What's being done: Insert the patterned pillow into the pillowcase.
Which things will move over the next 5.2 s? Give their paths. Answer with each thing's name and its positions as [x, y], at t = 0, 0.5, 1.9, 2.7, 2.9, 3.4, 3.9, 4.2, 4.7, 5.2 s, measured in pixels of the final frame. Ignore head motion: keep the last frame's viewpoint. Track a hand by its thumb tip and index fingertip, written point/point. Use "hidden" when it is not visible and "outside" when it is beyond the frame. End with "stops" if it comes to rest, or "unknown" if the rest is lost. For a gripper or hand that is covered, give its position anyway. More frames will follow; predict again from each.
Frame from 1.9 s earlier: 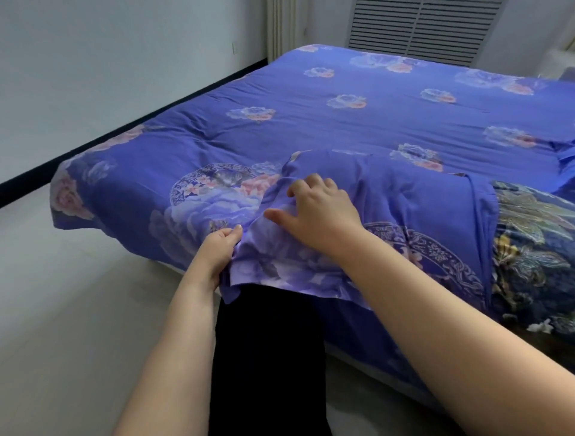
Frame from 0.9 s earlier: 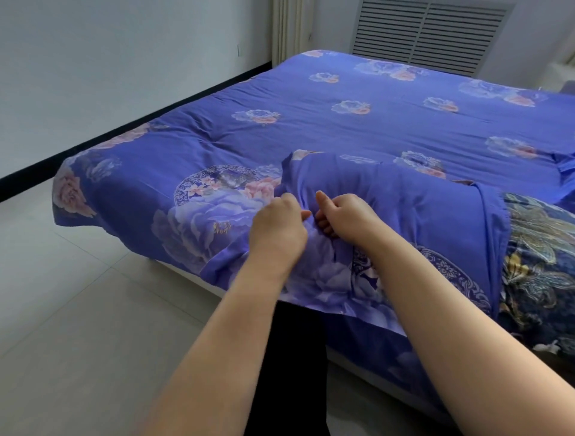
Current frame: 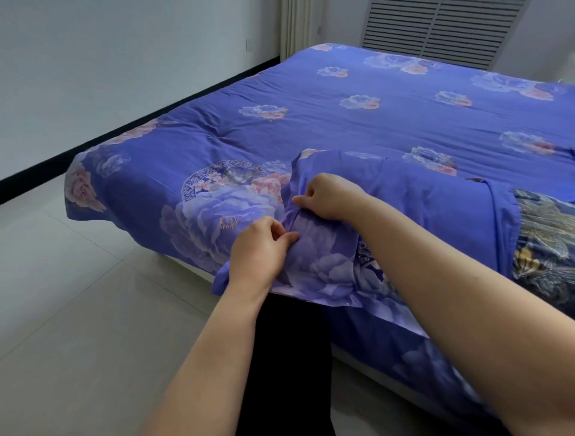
purple floral pillowcase: [404, 211] [410, 210] [413, 221] [423, 226] [424, 228] [424, 227] [427, 225] [387, 232] [418, 237] [413, 234]
dark patterned pillow: [544, 247] [544, 247] [544, 247] [544, 247] [544, 247] [544, 247] [544, 247] outside outside outside
left hand: [295, 231]/[283, 236] [349, 229]/[336, 232] [320, 220]/[317, 223] [330, 260]/[316, 262] [357, 260]/[349, 267] [334, 239]/[338, 248] [312, 228]/[301, 246] [301, 208]/[292, 212] [292, 193]/[282, 199] [295, 179]/[286, 190]
right hand: [295, 197]/[316, 205] [327, 212]/[342, 233] [321, 231]/[318, 219] [343, 214]/[348, 217] [340, 219]/[341, 221] [359, 244]/[351, 245] [365, 238]/[366, 239] [499, 241]/[526, 238] [564, 217]/[568, 220] [543, 284]/[548, 291]

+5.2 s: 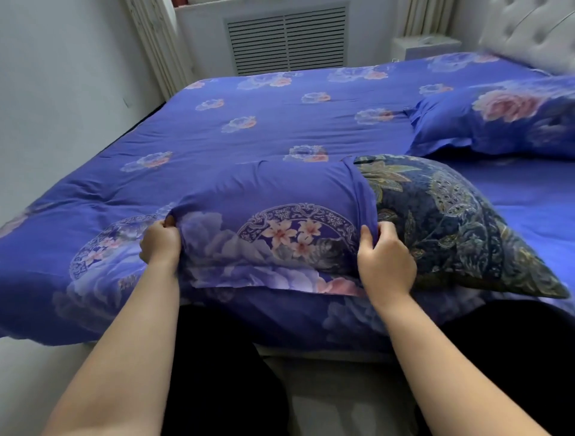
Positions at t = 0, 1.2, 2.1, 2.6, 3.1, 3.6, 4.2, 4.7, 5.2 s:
purple floral pillowcase: [279, 225] [298, 229] [301, 235] [299, 273] [273, 276] [272, 282] [282, 277] [286, 279] [306, 271]
dark patterned pillow: [436, 225] [474, 213] [458, 203] [455, 191] [367, 170] [349, 168] [374, 173] [392, 178] [436, 183]
left hand: [169, 217]/[169, 229] [173, 233]/[165, 237] [219, 195]/[203, 207] [197, 224]/[188, 237] [168, 214]/[176, 214] [175, 213]/[181, 213] [206, 193]/[206, 200] [209, 209]/[210, 218] [208, 197]/[211, 211]
right hand: [366, 225]/[376, 228] [380, 158]/[389, 159] [366, 167]/[378, 162] [343, 178]/[358, 171] [175, 203]/[198, 204] [177, 209]/[182, 208] [223, 195]/[223, 187] [237, 199]/[233, 188] [331, 156]/[348, 150]

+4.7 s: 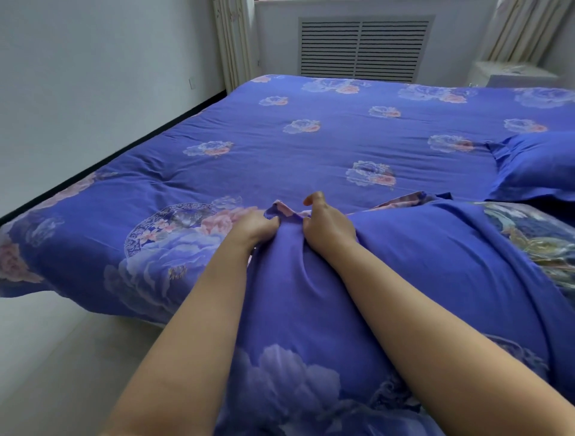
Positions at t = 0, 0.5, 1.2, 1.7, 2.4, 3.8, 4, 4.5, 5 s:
purple floral pillowcase: [350, 315] [368, 308] [382, 285] [386, 284] [383, 284] [415, 304] [411, 300] [395, 283] [424, 282]
dark patterned pillow: [535, 241] [569, 252] outside outside outside outside outside outside outside
left hand: [279, 218]/[277, 227] [279, 205]/[277, 219] [258, 178]/[259, 196] [268, 185]/[274, 192] [267, 186]/[253, 196] [445, 264]/[427, 225] [441, 279]/[426, 227] [435, 243]/[433, 191] [427, 225]/[407, 202]
right hand: [313, 215]/[309, 201] [423, 187]/[441, 183] [466, 171]/[468, 177] [536, 192]/[539, 197] [541, 196]/[540, 204] [567, 264]/outside [505, 222]/[529, 196] [474, 218]/[485, 219] [556, 176]/[571, 203]

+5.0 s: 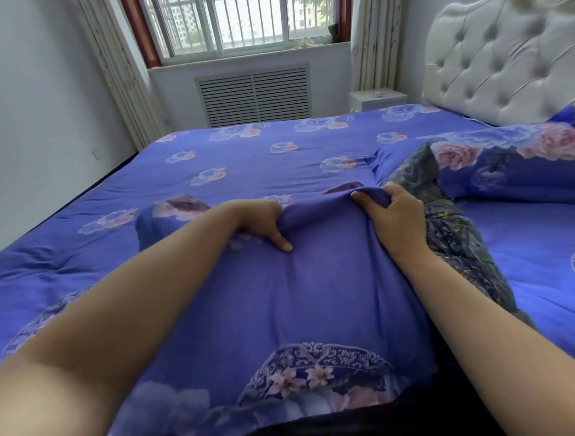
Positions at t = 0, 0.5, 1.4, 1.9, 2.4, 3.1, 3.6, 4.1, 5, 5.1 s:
purple floral pillowcase: [296, 301] [299, 177] [273, 217] [261, 225] [248, 240] [265, 244] [262, 255] [259, 262] [258, 274] [257, 280]
dark patterned pillow: [454, 238] [380, 226] [276, 292] [270, 301] [297, 311] [233, 370] [235, 388] [234, 389] hidden hidden
left hand: [291, 250]/[271, 234] [224, 194]/[220, 195] [223, 248]/[222, 250] [214, 286]/[218, 274] [267, 318]/[241, 319] [298, 364]/[313, 326] [307, 373]/[321, 358] [305, 368]/[314, 364] [194, 340]/[198, 351] [210, 358]/[207, 374]
right hand: [353, 190]/[376, 206] [269, 270]/[272, 259] [277, 263]/[294, 237] [278, 291]/[262, 250] [303, 256]/[295, 248] [382, 297]/[373, 298] [373, 259]/[384, 267] [336, 250]/[341, 229] [318, 273]/[331, 252] [321, 275]/[335, 255]

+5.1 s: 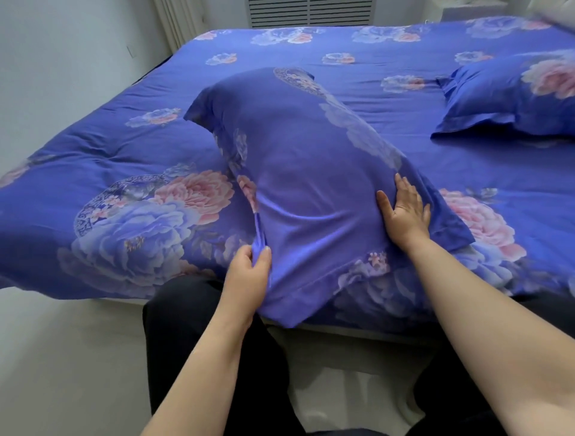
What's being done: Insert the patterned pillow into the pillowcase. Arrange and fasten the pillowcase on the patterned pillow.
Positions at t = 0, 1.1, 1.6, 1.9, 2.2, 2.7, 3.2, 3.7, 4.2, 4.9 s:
purple floral pillowcase: [310, 189] [315, 182] [331, 159] [368, 129] [304, 133] [262, 123] [307, 111] [320, 121] [313, 122] [316, 125]
dark patterned pillow: hidden hidden hidden hidden [349, 151] [269, 203] [346, 198] [380, 209] [385, 216] [381, 222]
left hand: [265, 247]/[261, 261] [352, 280]/[327, 217] [311, 205]/[272, 196] [353, 232]/[356, 223] [294, 191]/[294, 160] [240, 226]/[198, 206] [311, 237]/[286, 196] [272, 197]/[269, 195] [293, 178]/[297, 186] [295, 155]/[302, 165]
right hand: [379, 193]/[396, 176] [388, 169]/[413, 181] [410, 157]/[398, 175] [398, 137]/[398, 141] [305, 183]/[302, 162] [319, 197]/[344, 217] [408, 169]/[411, 177] [290, 213]/[295, 175] [300, 209]/[307, 177] [297, 210]/[305, 183]

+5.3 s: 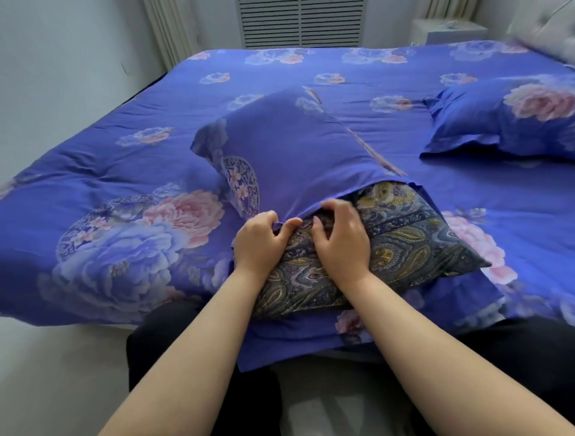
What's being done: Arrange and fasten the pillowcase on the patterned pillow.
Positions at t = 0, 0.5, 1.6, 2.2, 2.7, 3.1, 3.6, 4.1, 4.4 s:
purple floral pillowcase: [287, 162] [301, 158] [314, 149] [328, 124] [275, 132] [287, 125] [307, 124] [325, 137] [320, 124]
dark patterned pillow: [373, 243] [349, 261] [354, 221] [329, 191] [332, 182] [344, 175] [373, 194] [408, 206] [415, 190]
left hand: [297, 217]/[271, 234] [286, 228]/[281, 235] [260, 231]/[268, 231] [294, 271]/[278, 265] [296, 234]/[284, 208] [323, 195]/[308, 202] [336, 158]/[347, 119] [329, 182]/[318, 185] [342, 174]/[334, 174]
right hand: [314, 218]/[321, 203] [397, 209]/[389, 201] [331, 252]/[332, 231] [320, 159]/[324, 169] [326, 148]/[331, 158] [336, 148]/[349, 155] [341, 159]/[348, 163] [354, 201]/[350, 202] [357, 227]/[374, 198]

